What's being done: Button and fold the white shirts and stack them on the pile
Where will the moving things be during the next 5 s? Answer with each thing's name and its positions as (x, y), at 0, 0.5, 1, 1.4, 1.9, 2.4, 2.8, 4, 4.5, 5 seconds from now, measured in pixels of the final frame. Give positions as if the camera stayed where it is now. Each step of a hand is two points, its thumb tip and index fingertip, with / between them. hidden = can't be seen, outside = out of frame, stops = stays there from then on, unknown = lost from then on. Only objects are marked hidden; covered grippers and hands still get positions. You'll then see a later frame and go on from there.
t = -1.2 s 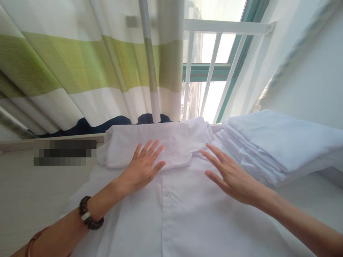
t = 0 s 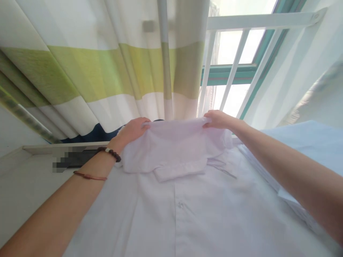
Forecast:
white button-up shirt: (180, 189) (181, 199) (180, 204) (182, 212) (180, 208) (180, 208) (181, 215) (179, 204) (180, 190) (182, 187)
left hand: (149, 125)/(151, 123) (175, 162)/(176, 148) (168, 182)/(171, 165) (163, 182)/(166, 175) (163, 193)/(166, 181) (161, 177)/(159, 179) (160, 192)/(172, 194) outside/(181, 245) unknown
right hand: (204, 129)/(202, 122) (187, 161)/(186, 147) (191, 181)/(188, 162) (198, 183)/(192, 171) (203, 175)/(201, 172) (204, 173)/(201, 171) (210, 185)/(203, 173) (246, 234)/(232, 229) (278, 191)/(258, 185) unknown

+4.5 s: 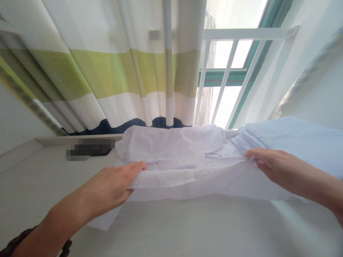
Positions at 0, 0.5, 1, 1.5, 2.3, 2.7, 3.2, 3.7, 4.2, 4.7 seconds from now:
white button-up shirt: (180, 170) (181, 169) (182, 169) (182, 170) (183, 170) (184, 170) (184, 172) (184, 170) (185, 171) (189, 159)

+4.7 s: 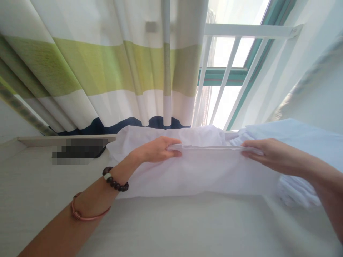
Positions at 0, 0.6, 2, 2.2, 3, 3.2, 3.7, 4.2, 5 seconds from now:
white button-up shirt: (188, 164) (179, 153) (180, 197) (178, 197) (174, 195) (177, 196) (177, 198) (175, 198) (178, 196)
left hand: (181, 153)/(180, 155) (172, 136)/(173, 127) (150, 177)/(152, 165) (135, 182)/(127, 188) (113, 165)/(118, 158) (110, 168)/(117, 160) (109, 169)/(106, 171) (112, 169)/(105, 174) (173, 166)/(169, 162)

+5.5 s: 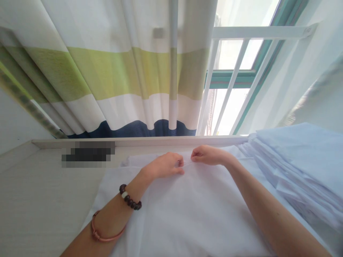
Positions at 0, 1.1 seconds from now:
right hand: (194, 160)/(194, 163) (193, 167)/(191, 165)

